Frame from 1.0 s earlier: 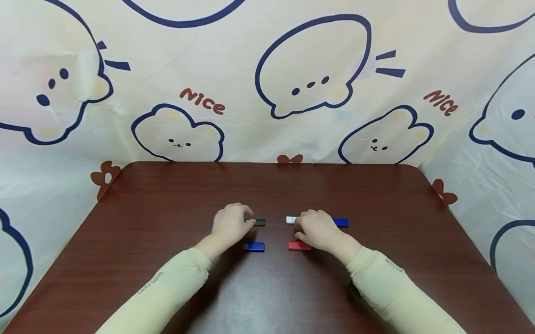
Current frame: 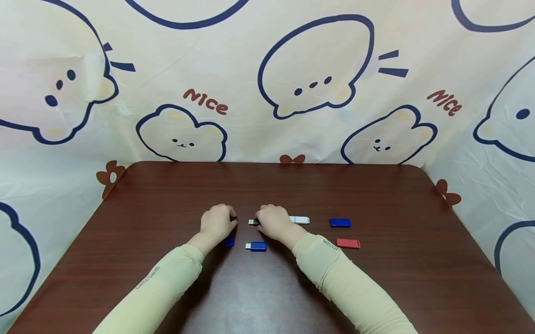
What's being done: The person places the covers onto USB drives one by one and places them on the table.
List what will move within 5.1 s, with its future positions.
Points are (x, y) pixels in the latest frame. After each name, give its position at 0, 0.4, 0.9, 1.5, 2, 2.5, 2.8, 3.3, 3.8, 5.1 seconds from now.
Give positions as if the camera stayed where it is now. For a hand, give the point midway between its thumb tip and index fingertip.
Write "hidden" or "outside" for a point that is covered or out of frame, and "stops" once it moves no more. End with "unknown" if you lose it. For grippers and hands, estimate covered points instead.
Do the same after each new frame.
black USB cap: hidden (234, 219) (235, 218) (238, 217) (244, 217) stops
left hand: (231, 220) (230, 222) (231, 221) (234, 217) (238, 215) (240, 217) (241, 218) stops

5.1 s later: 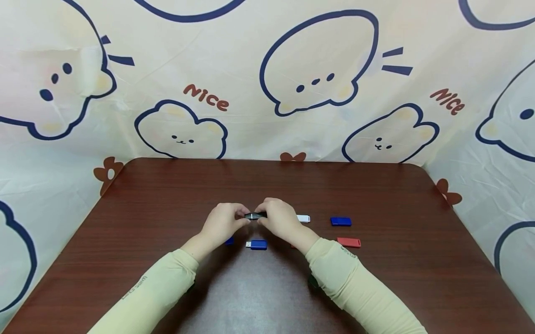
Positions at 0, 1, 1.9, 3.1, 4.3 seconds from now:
black USB drive: (258, 216) (260, 214) (260, 210) (253, 211) (245, 219)

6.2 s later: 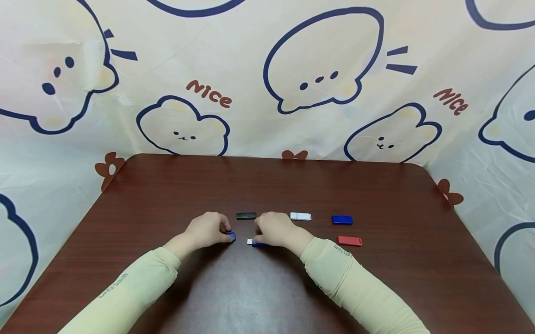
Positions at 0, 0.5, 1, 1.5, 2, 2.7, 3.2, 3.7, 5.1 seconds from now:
blue USB cap: (232, 237) (230, 235) (235, 231) (239, 227) (240, 229) (241, 229) (244, 230) (245, 231) (247, 227)
blue USB drive: (257, 243) (255, 243) (254, 240) (256, 231) (255, 229) (254, 229) (254, 230) (254, 230) (258, 227)
left hand: (225, 237) (223, 238) (230, 236) (234, 231) (235, 231) (237, 231) (239, 232) stops

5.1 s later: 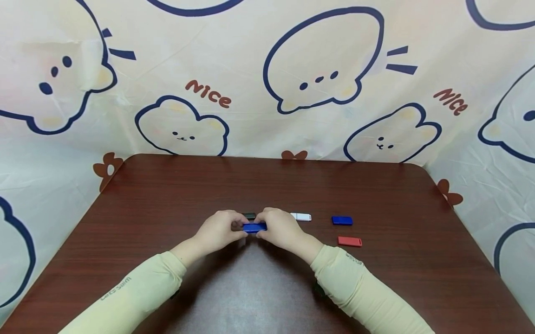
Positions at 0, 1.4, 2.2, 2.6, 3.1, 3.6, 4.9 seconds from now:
blue USB cap: (247, 227) (246, 229) (246, 230) (246, 230) (247, 230) (245, 233) (238, 235)
blue USB drive: (257, 227) (257, 228) (257, 229) (257, 229) (257, 229) (254, 232) (248, 235)

